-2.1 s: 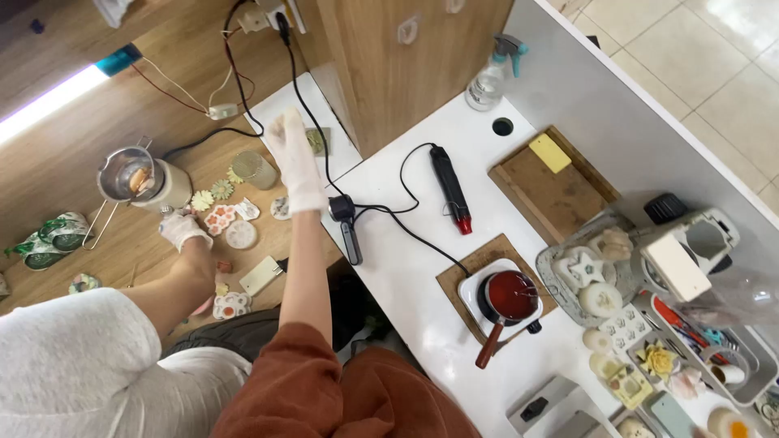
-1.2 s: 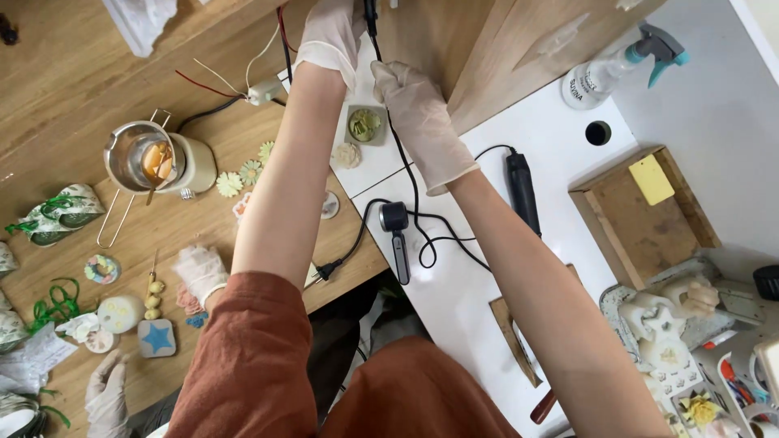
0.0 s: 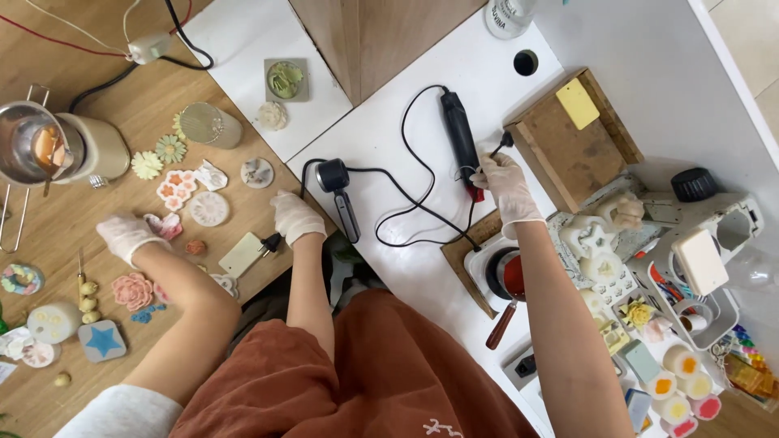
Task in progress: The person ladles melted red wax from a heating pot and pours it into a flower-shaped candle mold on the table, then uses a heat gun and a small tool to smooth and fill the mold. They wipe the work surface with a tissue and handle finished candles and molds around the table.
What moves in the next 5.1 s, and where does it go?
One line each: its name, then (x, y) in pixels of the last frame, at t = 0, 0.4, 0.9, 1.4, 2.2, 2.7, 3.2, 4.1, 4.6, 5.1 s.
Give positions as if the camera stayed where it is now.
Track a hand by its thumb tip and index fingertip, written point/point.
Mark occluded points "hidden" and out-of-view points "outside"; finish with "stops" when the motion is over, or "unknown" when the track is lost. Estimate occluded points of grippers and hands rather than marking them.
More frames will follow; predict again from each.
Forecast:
black hot plate plug with thick cord: (270, 243) (250, 177) (297, 63) outside outside outside outside hidden hidden hidden
left hand: (262, 241)/(256, 240) (184, 235)/(181, 224) (328, 151)/(333, 129) outside outside outside outside (460, 251)/(453, 242) (525, 337)/(520, 343) outside
right hand: (485, 153)/(483, 155) (465, 152)/(473, 144) (268, 81)/(272, 88) outside outside outside (238, 56)/(277, 13) (511, 408)/(516, 393) outside outside

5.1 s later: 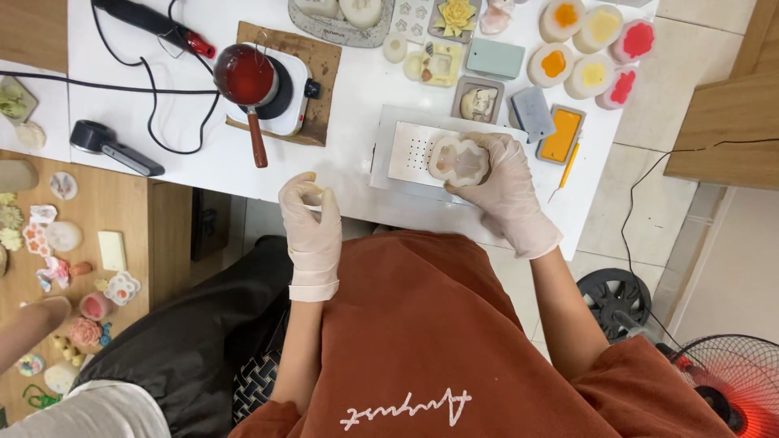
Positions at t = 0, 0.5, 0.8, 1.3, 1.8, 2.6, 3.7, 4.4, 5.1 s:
translucent flower-shaped silicone mold: (459, 161) (434, 161) stops
yellow sculpting tool with white tips: (568, 168) (568, 168) (576, 162) (565, 132) (410, 239) (401, 229) (445, 231) (450, 204) (442, 186)
left hand: (328, 191)/(315, 190) (333, 184)/(323, 179) (353, 194)/(342, 172) (354, 207)/(348, 187) (352, 201)/(349, 185) (364, 196)/(363, 184) (369, 198)/(368, 186) (373, 196)/(371, 185) (369, 192)/(367, 180)
right hand: (450, 191)/(463, 136) (568, 161)/(592, 143) (566, 178)/(577, 180) (550, 123)/(549, 127) (391, 222)/(402, 229) (393, 208)/(394, 202) (425, 213)/(432, 207) (431, 192)/(436, 192) (425, 172)/(430, 174)

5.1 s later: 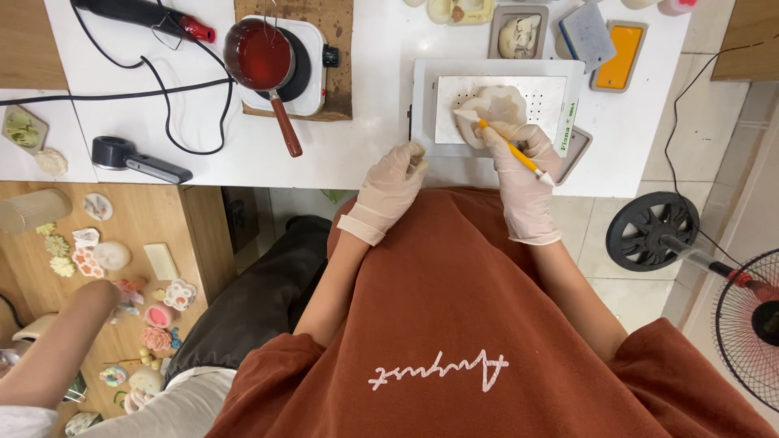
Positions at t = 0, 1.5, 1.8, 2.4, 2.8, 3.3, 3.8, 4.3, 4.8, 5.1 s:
translucent flower-shaped silicone mold: (493, 112) (493, 112) (493, 112) (493, 112) (493, 112) (493, 112) (485, 123) (478, 121) (476, 120) (487, 120)
yellow sculpting tool with white tips: (511, 147) (396, 131) (495, 137) (559, 127) (390, 171) (401, 192) (454, 142) (451, 129) stops
crumpled pink-stained tissue: hidden outside outside outside outside outside (540, 79) (504, 117) (496, 110) (531, 109)
left hand: (422, 165)/(418, 152) (270, 114)/(294, 119) (265, 123)/(274, 123) (325, 154)/(336, 132) (369, 140)/(393, 146) (438, 184)/(417, 186) (489, 160)/(462, 110) (489, 147)/(459, 110) (488, 148)/(457, 115) (489, 151)/(459, 118)
right hand: (491, 134)/(496, 135) (371, 113)/(373, 124) (520, 112)/(492, 136) (573, 136)/(554, 115) (471, 169)/(436, 144) outside (550, 88)/(552, 80) (492, 131)/(500, 119) (495, 130)/(509, 111) (532, 117)/(542, 112)

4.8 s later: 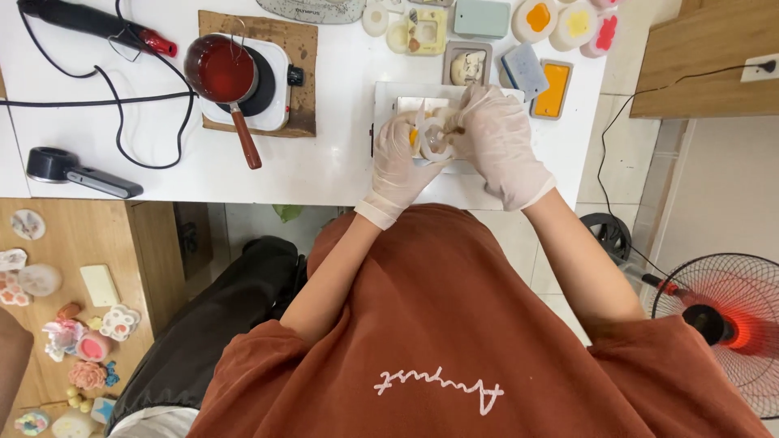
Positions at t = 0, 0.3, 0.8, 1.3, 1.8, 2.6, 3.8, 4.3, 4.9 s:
crumpled pink-stained tissue: (453, 122) (484, 119) (485, 129) (459, 125) (453, 129) (465, 132) (468, 133) (458, 137) (447, 142)
left hand: (447, 157)/(419, 126) (448, 160)/(420, 128) (446, 164)/(418, 126) (446, 158)/(421, 121) (450, 157)/(422, 127) (450, 161)/(422, 126) (448, 165)/(420, 130) (443, 161)/(416, 136) (448, 163)/(416, 142)
right hand: (453, 140)/(464, 122) (485, 125)/(493, 121) (508, 126)/(495, 120) (454, 136)/(457, 126) (453, 143)/(460, 129) (469, 137)/(475, 131) (469, 132)/(482, 133) (453, 128)/(455, 118) (454, 147)/(456, 140)

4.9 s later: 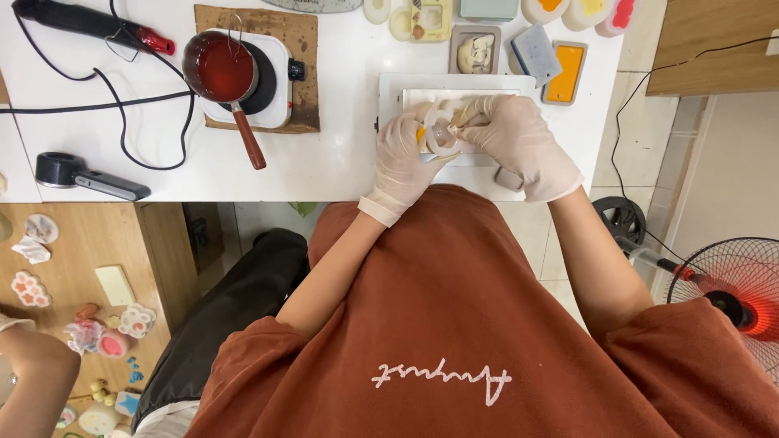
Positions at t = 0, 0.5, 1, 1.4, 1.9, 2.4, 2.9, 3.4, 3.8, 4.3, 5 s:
crumpled pink-stained tissue: (456, 128) (477, 119) (468, 126) (459, 127) (448, 129) (453, 128) (457, 127) (452, 123) (459, 125) (468, 127) (543, 132)
left hand: (458, 150)/(425, 129) (460, 149)/(425, 125) (460, 152)/(429, 106) (454, 150)/(431, 110) (459, 149)/(432, 106) (452, 149)/(431, 107) (463, 147)/(436, 106) (458, 150)/(429, 113) (455, 150)/(428, 118) (457, 149)/(430, 109) (463, 156)/(433, 110)
right hand: (464, 133)/(466, 126) (469, 135)/(474, 126) (466, 134)/(462, 119) (459, 133)/(462, 135) (451, 131)/(460, 121) (449, 135)/(449, 129) (453, 134)/(459, 122) (450, 139)/(478, 125) (449, 139)/(476, 126) (461, 131)/(489, 124) (557, 130)/(542, 134)

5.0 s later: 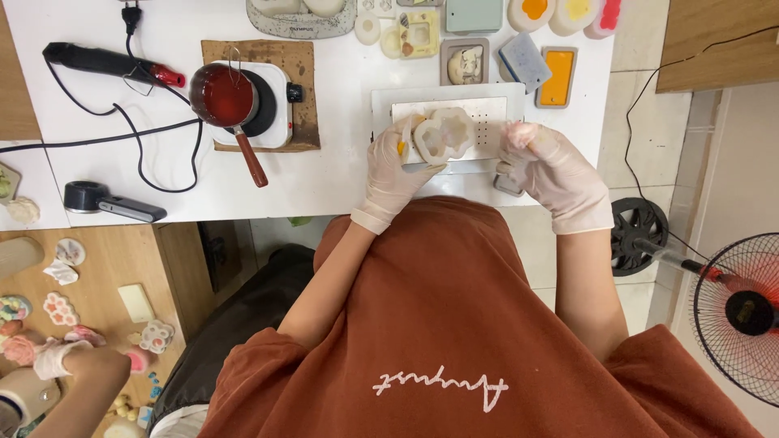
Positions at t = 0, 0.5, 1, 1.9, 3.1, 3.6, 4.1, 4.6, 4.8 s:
yellow sculpting tool with white tips: (400, 147) (335, 240) (288, 333) (286, 332) (297, 301) (213, 314) (260, 198) (288, 177) (296, 165)
crumpled pink-stained tissue: (517, 135) (475, 203) (315, 260) (279, 214) hidden hidden hidden hidden hidden
left hand: (447, 163)/(414, 121) (370, 220)/(334, 211) (297, 308)/(284, 312) (289, 316)/(278, 316) (300, 288)/(293, 293) (202, 306)/(209, 292) (264, 188)/(287, 202) (301, 169)/(313, 185) (311, 160)/(320, 176)
right hand: (530, 132)/(517, 137) (471, 201)/(484, 211) (312, 255)/(320, 263) (281, 213)/(279, 217) (341, 188)/(344, 185) (258, 271)/(258, 274) (443, 158)/(449, 147) (456, 129)/(461, 134) (444, 131)/(460, 137)

